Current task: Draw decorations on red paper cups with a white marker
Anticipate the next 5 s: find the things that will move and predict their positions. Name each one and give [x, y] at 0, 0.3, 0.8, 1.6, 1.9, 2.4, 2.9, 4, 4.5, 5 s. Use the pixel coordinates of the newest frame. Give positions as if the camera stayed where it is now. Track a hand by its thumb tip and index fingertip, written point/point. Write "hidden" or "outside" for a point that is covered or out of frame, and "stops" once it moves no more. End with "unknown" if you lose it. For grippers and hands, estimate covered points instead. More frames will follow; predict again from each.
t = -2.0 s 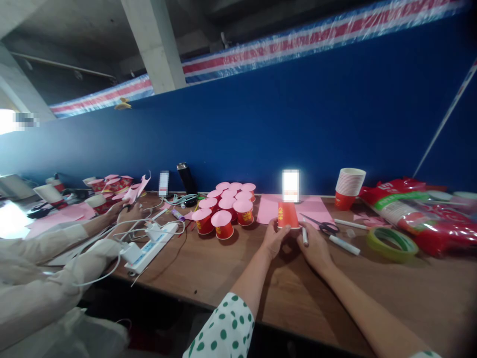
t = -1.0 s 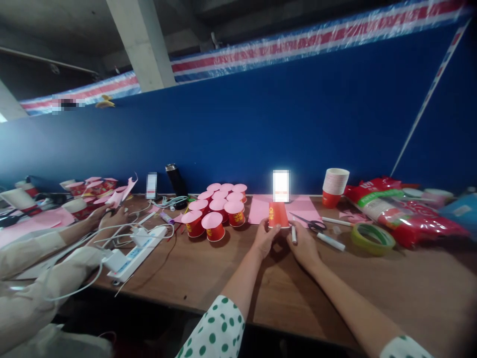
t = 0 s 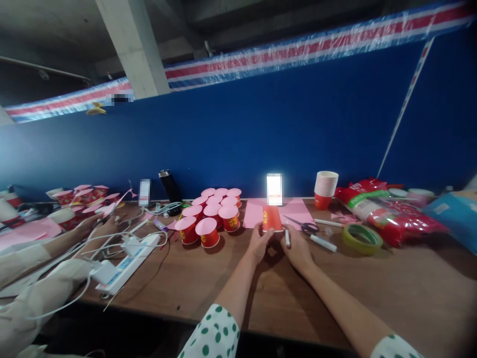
white marker: [288, 237] [288, 236] [286, 236] [290, 238] [289, 239] [288, 240] [287, 235] [284, 236] [287, 235] [296, 226]
left hand: [272, 228]/[266, 222] [269, 227]/[263, 222] [268, 226]/[264, 221] [269, 225]/[266, 220] [270, 224]/[267, 219] [273, 226]/[268, 220] [272, 227]/[266, 221] [270, 226]/[265, 220] [273, 220]/[266, 213] [266, 219]/[266, 215]
right hand: [285, 237]/[282, 226] [285, 235]/[284, 225] [283, 237]/[281, 225] [285, 235]/[283, 227] [284, 237]/[283, 228] [285, 239]/[283, 228] [285, 237]/[282, 226] [284, 240]/[280, 225] [286, 238]/[283, 222] [293, 224]/[287, 218]

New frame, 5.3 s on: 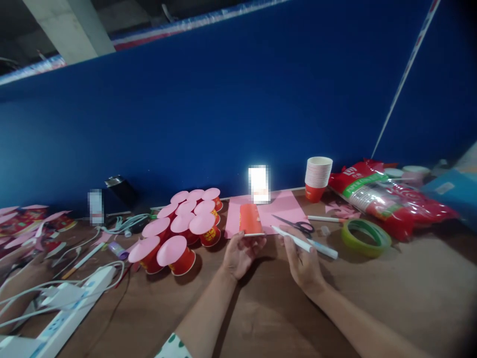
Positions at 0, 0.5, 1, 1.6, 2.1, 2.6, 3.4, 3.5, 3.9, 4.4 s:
red paper cup: [250, 220] [249, 220] [257, 222] stops
white marker: [292, 239] [288, 240] [283, 247] [281, 247] stops
left hand: [243, 230]/[252, 226] [239, 228]/[254, 223] [248, 231]/[257, 226] [251, 232]/[260, 226] stops
right hand: [287, 237]/[279, 229] [283, 240]/[275, 231] [276, 244]/[272, 232] [274, 246]/[271, 232] stops

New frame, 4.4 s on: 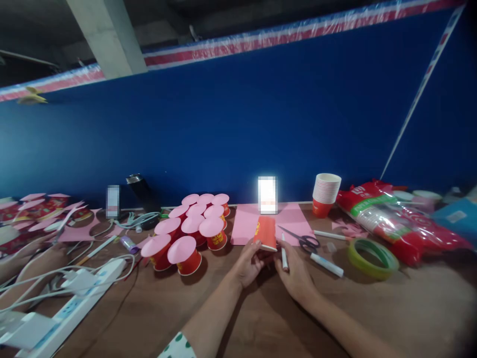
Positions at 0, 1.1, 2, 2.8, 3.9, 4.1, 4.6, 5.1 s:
left hand: [260, 241]/[265, 235] [260, 243]/[264, 238] [265, 247]/[263, 235] stops

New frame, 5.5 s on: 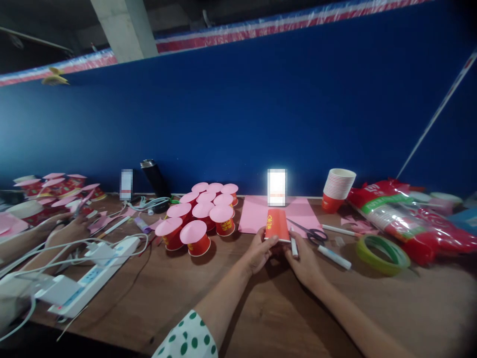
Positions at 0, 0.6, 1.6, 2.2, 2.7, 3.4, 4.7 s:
white marker: [294, 247] [294, 247] [294, 247] [294, 247] [294, 247] [310, 237] [306, 253]
right hand: [287, 247]/[286, 233] [287, 246]/[286, 233] [287, 246]/[286, 233] [287, 247]/[286, 233] [287, 246]/[286, 233] [306, 238]/[299, 236] [301, 250]/[291, 245]

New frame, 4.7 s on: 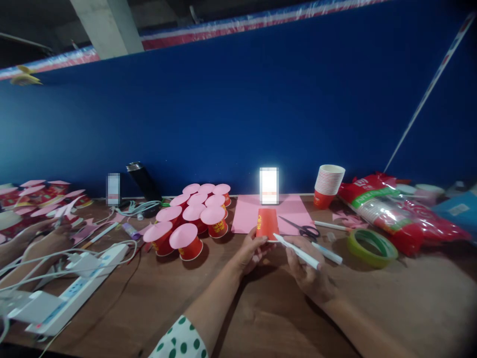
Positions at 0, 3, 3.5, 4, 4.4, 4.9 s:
white marker: [297, 252] hidden hidden [301, 243] stops
left hand: [269, 237]/[267, 224] [276, 244]/[272, 227] stops

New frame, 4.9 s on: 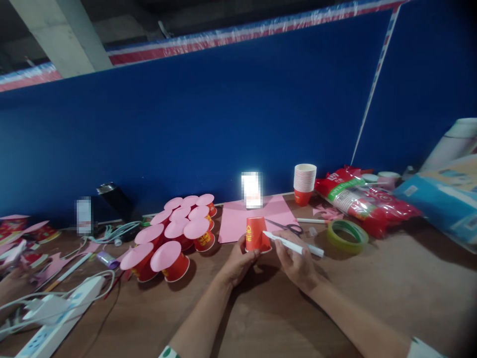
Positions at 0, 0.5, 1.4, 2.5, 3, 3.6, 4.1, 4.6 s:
white marker: [283, 243] [284, 243] [284, 242] [286, 244] [279, 251] stops
right hand: [279, 241]/[273, 238] [279, 240]/[272, 237] [279, 240]/[272, 238] [280, 242]/[272, 239] [274, 250]/[267, 245] stops

